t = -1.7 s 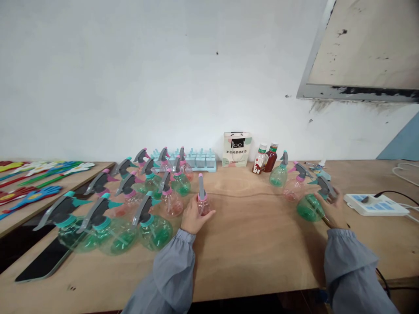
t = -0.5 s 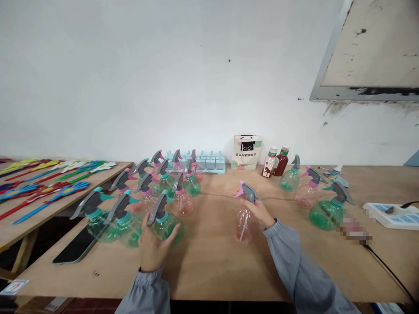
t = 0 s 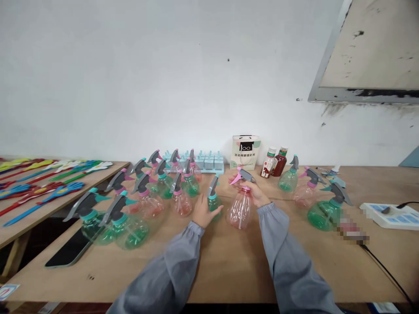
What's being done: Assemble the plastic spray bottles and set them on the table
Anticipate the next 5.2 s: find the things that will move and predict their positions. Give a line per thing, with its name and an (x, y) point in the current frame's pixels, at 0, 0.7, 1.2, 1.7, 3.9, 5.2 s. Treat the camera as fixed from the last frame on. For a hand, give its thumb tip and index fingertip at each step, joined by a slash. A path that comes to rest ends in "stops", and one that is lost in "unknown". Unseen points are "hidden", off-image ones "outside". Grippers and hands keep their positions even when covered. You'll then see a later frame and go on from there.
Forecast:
pink spray bottle with pink collar: (241, 206) (238, 212) (240, 216) (237, 217) (351, 236) (351, 236)
green spray bottle with teal collar: (213, 203) (210, 200) (210, 200) (210, 201) (214, 206) (233, 216)
pink spray bottle with pink collar: (181, 201) (181, 201) (181, 201) (181, 201) (181, 201) (190, 201)
left hand: (220, 206)/(212, 192) (217, 206)/(208, 191) (216, 207)/(206, 192) (217, 208)/(207, 191) (216, 209)/(211, 195) (197, 203)/(187, 196)
right hand: (239, 184)/(234, 178) (236, 190)/(233, 187) (235, 195)/(232, 194) (233, 195)/(230, 194) unknown

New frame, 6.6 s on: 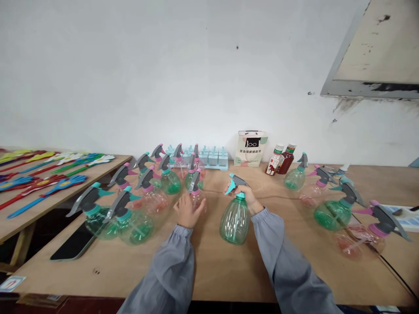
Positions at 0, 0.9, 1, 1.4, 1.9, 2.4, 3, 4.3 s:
green spray bottle with teal collar: (236, 216) (269, 197) (270, 198) (273, 188) (278, 177) stops
pink spray bottle with pink collar: (195, 197) (196, 197) (196, 197) (197, 196) (197, 198) (205, 200) (225, 210) (242, 207)
green spray bottle with pink collar: (193, 176) (193, 176) (193, 176) (193, 176) (193, 176) (193, 176) (193, 176) (200, 193)
left hand: (202, 199)/(192, 194) (202, 200)/(194, 195) (202, 200)/(194, 195) (203, 200)/(195, 194) (203, 201)/(195, 196) (210, 204)/(203, 198) (227, 221)/(220, 199) (205, 201)/(192, 188)
right hand: (235, 192)/(229, 188) (268, 181)/(266, 175) (270, 182)/(269, 177) (266, 190)/(279, 185) (269, 179)/(285, 181) (270, 177)/(284, 179) (227, 208)/(232, 183) (238, 187)/(234, 184)

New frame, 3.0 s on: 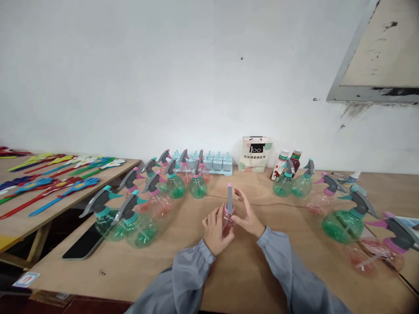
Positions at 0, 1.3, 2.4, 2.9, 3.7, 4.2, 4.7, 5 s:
pink spray bottle with pink collar: (228, 216) (245, 214) (239, 219) (235, 217) (284, 198) (301, 201) (297, 198) (297, 198)
green spray bottle with pink collar: (198, 183) (204, 198) (204, 198) (204, 198) (204, 199) (205, 198) (204, 198) (212, 204)
left hand: (230, 228)/(224, 206) (209, 207)/(196, 193) (209, 207)/(197, 193) (209, 207)/(197, 193) (209, 207)/(197, 193) (209, 207)/(198, 193) (209, 207)/(198, 193) (219, 213)/(204, 197)
right hand: (230, 215)/(235, 189) (242, 193)/(238, 190) (235, 198)/(230, 195) (234, 196)/(229, 192) (280, 177)/(282, 180) (303, 180)/(306, 183) (297, 182)/(324, 178) (267, 179)/(269, 175)

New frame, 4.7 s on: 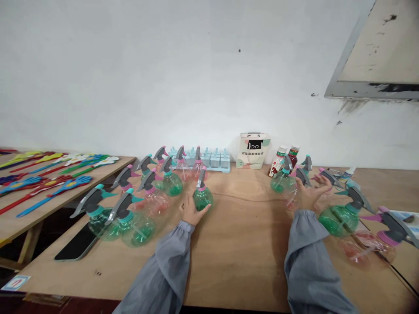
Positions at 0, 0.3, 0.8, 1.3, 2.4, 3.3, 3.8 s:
green spray bottle with pink collar: (202, 195) (211, 201) (232, 212) (236, 212) (239, 218) stops
pink spray bottle with pink collar: (199, 164) (199, 164) (199, 164) (200, 168) (203, 205) stops
left hand: (208, 204)/(195, 190) (217, 210)/(202, 194) (209, 195)/(206, 185) (205, 163)/(198, 156) (209, 208)/(202, 197) stops
right hand: (295, 178)/(322, 174) (266, 176)/(268, 172) (227, 197)/(224, 184) (229, 199)/(221, 193) (238, 195)/(234, 193) (236, 196)/(231, 192) (236, 195)/(231, 190)

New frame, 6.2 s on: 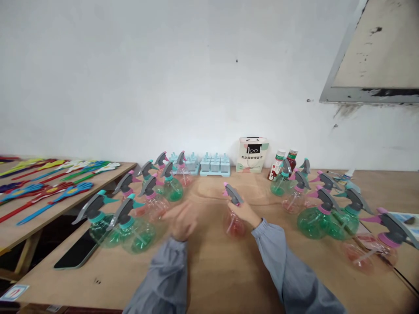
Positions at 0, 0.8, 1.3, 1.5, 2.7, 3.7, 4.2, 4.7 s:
pink spray bottle with pink collar: (236, 219) (244, 219) (237, 223) (237, 227) (233, 227) hidden hidden (341, 250)
green spray bottle with teal collar: (135, 231) (204, 204) (201, 202) (201, 204) (202, 204) (202, 205) (202, 204) (207, 207)
left hand: (193, 216)/(186, 205) (212, 202)/(204, 195) (209, 203)/(201, 197) (209, 204)/(201, 195) (208, 203)/(201, 195) (209, 203)/(201, 194) (208, 203)/(201, 195) (211, 206)/(207, 196)
right hand: (228, 202)/(223, 194) (239, 194)/(235, 190) (236, 196)/(232, 194) (232, 201)/(230, 204) (228, 204)/(223, 203) unknown

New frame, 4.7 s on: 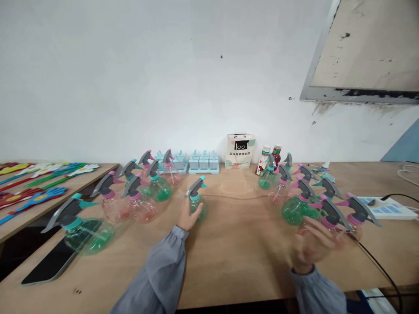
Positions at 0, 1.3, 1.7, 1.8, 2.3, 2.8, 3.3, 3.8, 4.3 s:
green spray bottle with teal collar: (196, 203) (219, 210) (219, 213) (222, 213) (219, 214) (219, 215) (217, 215) (226, 202) (241, 192)
pink spray bottle with pink collar: (141, 206) (139, 205) (177, 201) (185, 201) stops
left hand: (200, 202)/(196, 193) (148, 193)/(136, 193) unknown
right hand: (278, 222)/(283, 218) (217, 189)/(213, 182) (217, 187)/(213, 186) (219, 189)/(216, 188) (221, 190)/(217, 188) (221, 190)/(217, 187) (219, 192)/(213, 187) (224, 181)/(222, 181) (239, 180)/(241, 179)

